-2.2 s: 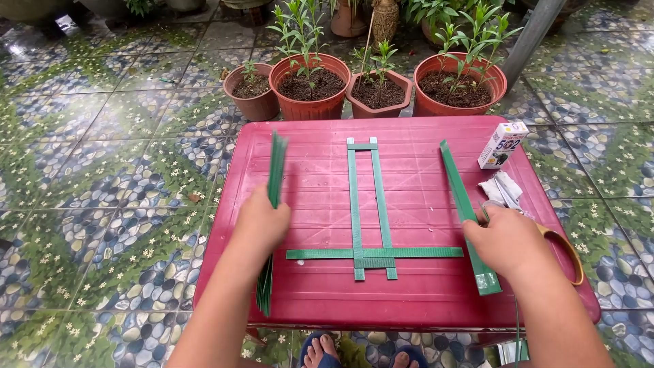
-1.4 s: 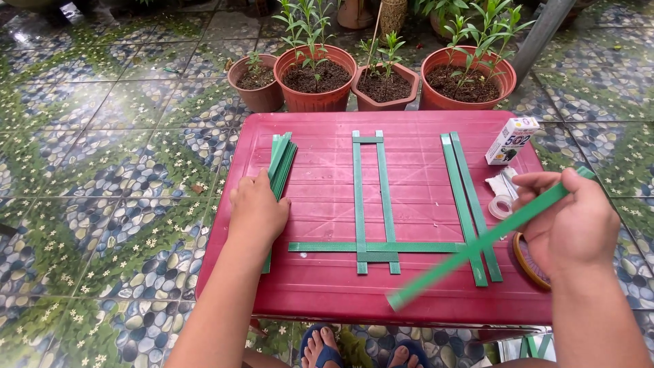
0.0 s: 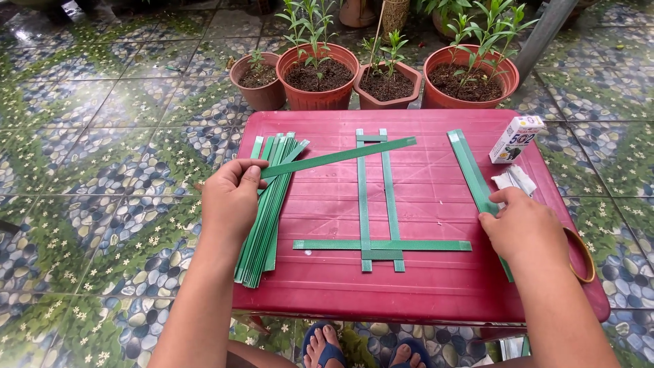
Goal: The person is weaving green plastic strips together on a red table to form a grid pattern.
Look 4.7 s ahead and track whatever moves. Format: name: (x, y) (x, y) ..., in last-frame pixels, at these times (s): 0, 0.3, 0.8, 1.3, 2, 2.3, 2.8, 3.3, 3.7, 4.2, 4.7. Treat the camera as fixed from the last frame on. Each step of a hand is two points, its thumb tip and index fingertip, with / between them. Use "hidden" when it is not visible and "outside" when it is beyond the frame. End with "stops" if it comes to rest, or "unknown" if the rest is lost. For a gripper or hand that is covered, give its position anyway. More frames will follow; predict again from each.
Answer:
green plastic strip: (322, 160) (315, 198) (309, 206) (342, 219) (379, 232) (388, 235) (367, 235) (368, 234) (370, 234) stops
left hand: (255, 169)/(267, 167) (242, 179)/(260, 182) (219, 185)/(240, 186) (251, 205)/(271, 202) (318, 242)/(319, 220) (325, 246)/(333, 232) (284, 228)/(294, 214) (301, 231)/(306, 219) (312, 228)/(316, 219) (309, 227)/(309, 213) (284, 215)/(272, 203)
right hand: (485, 214)/(493, 201) (462, 208)/(455, 200) (415, 243)/(414, 226) (406, 250)/(407, 225) (408, 252)/(409, 234) (405, 250)/(402, 228) (409, 249)/(402, 228) (404, 250)/(397, 227) stops

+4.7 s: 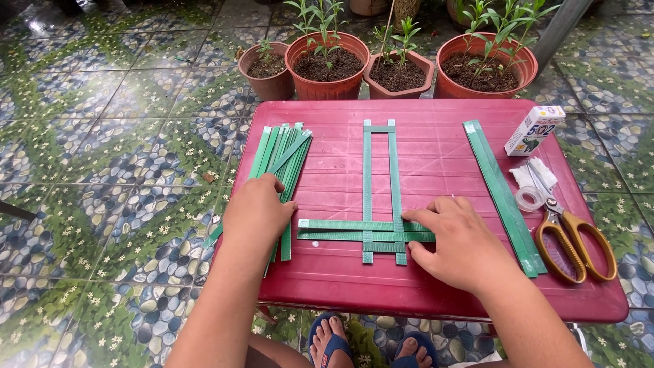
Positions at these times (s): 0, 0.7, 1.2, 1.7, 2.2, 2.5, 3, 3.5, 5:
green plastic strip: hidden hidden (312, 170) (433, 197) (482, 191) (482, 195) (405, 213) (385, 217) (382, 218)
left hand: (292, 206)/(279, 193) (284, 197)/(281, 191) (296, 186)/(304, 176) (349, 201)/(349, 183) (338, 254)/(332, 203) (347, 258)/(339, 214) (351, 256)/(349, 201) (339, 212)/(332, 191) (277, 198)/(276, 186)
right hand: (413, 246)/(406, 218) (412, 245)/(407, 218) (415, 232)/(409, 206) (521, 167)/(520, 172) (578, 173)/(566, 175) (568, 175)/(555, 170) (473, 203)/(468, 212) (463, 202)/(457, 208) (456, 213)/(447, 201)

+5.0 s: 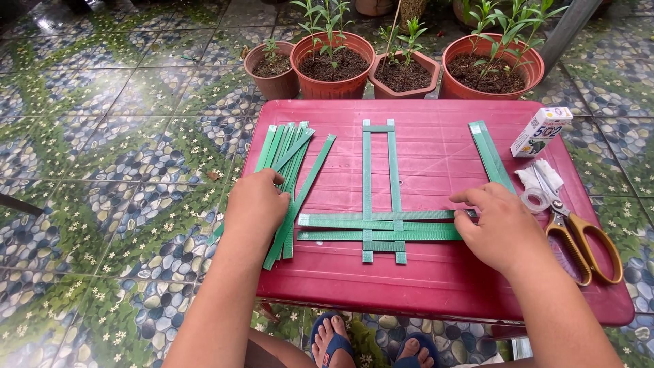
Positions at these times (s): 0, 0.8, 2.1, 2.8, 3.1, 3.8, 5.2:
green plastic strip: hidden (308, 159) (317, 180) (388, 208) (390, 208) stops
left hand: (281, 195)/(281, 184) (297, 178)/(299, 177) (267, 163)/(253, 159) (320, 196)/(306, 193) (316, 200)/(307, 193) (304, 205)/(299, 197) (284, 202)/(278, 192)
right hand: (460, 213)/(452, 201) (461, 212)/(453, 202) (454, 211)/(449, 198) (443, 226)/(443, 217) (446, 224)/(444, 215) (448, 222)/(447, 211) (485, 201)/(475, 190)

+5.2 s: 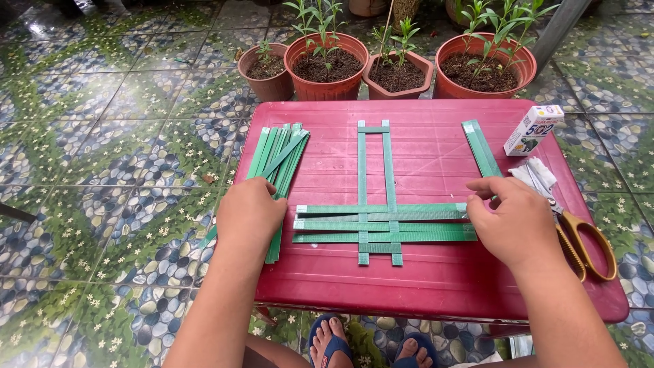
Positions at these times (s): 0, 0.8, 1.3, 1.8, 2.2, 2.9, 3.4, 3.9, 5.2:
green plastic strip: hidden (284, 184) (301, 165) (426, 197) (495, 178) (470, 188) (433, 202) (399, 203) (395, 204)
left hand: (277, 204)/(272, 194) (273, 195)/(277, 187) (290, 180)/(288, 179) (341, 198)/(336, 187) (330, 198)/(326, 185) (358, 240)/(359, 187) (370, 244)/(375, 193) (339, 219)/(343, 195) (325, 217)/(327, 206)
right hand: (477, 200)/(468, 189) (466, 203)/(458, 196) (445, 202)/(440, 197) (490, 176)/(472, 178) (564, 172)/(558, 177) (527, 172)/(527, 187) (480, 190)/(483, 200) (484, 197)/(482, 198) (451, 225)/(452, 219)

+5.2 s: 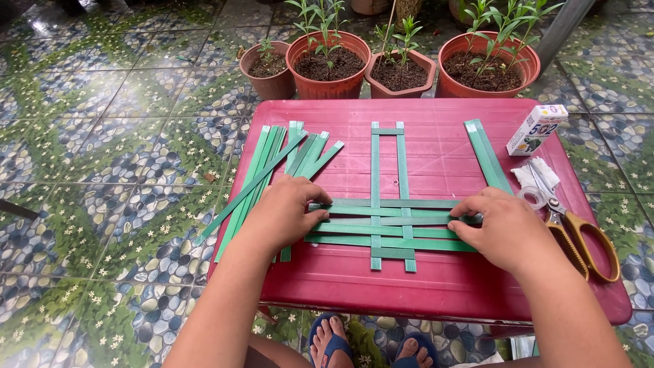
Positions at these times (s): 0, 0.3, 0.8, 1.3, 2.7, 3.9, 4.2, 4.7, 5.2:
green plastic strip: hidden hidden hidden hidden (373, 179) (305, 174) (337, 184) (389, 191) (402, 192)
left hand: (326, 216)/(328, 205) (328, 217)/(330, 209) (308, 188)/(305, 187) (291, 199)/(290, 186) (292, 163)/(290, 156) (238, 151)/(233, 142) (266, 164)/(263, 157) (310, 182)/(311, 174) (311, 186)/(317, 178)
right hand: (453, 225)/(454, 219) (452, 227)/(453, 226) (457, 212)/(454, 196) (465, 204)/(460, 192) (460, 187)/(455, 179) (430, 218)/(424, 183) (425, 223)/(416, 184) (424, 225)/(413, 187) (425, 228)/(412, 190)

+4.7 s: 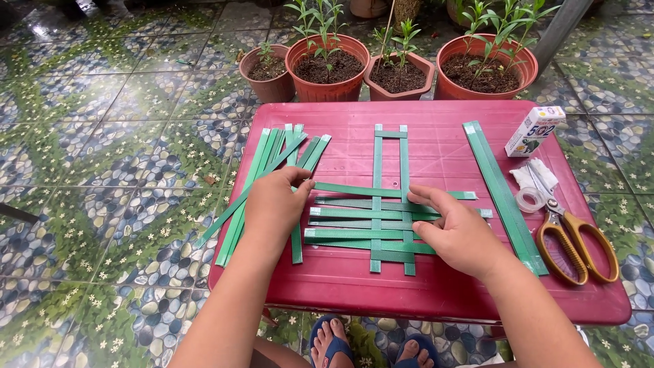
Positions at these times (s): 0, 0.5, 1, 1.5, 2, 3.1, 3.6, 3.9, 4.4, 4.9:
green plastic strip: (388, 192) (401, 193) (401, 193) (401, 200) (400, 200) (397, 198) stops
green plastic strip: hidden hidden hidden hidden hidden hidden hidden hidden (292, 188) (331, 166)
left hand: (309, 183)/(310, 176) (311, 187)/(316, 180) (320, 195)/(334, 187) (321, 192)/(334, 192) (322, 196)/(336, 192) (336, 215)/(336, 191) (336, 215)/(336, 190) (336, 211)/(335, 190) (293, 196)/(285, 189) (316, 174)/(319, 170)
right hand: (423, 226)/(412, 189) (424, 229)/(411, 191) (421, 230)/(410, 191) (420, 232)/(409, 193) (430, 227)/(417, 195) (444, 213)/(436, 193) (445, 212)/(437, 192) (444, 209)/(437, 192) (448, 197)/(447, 185) (441, 193)/(432, 182)

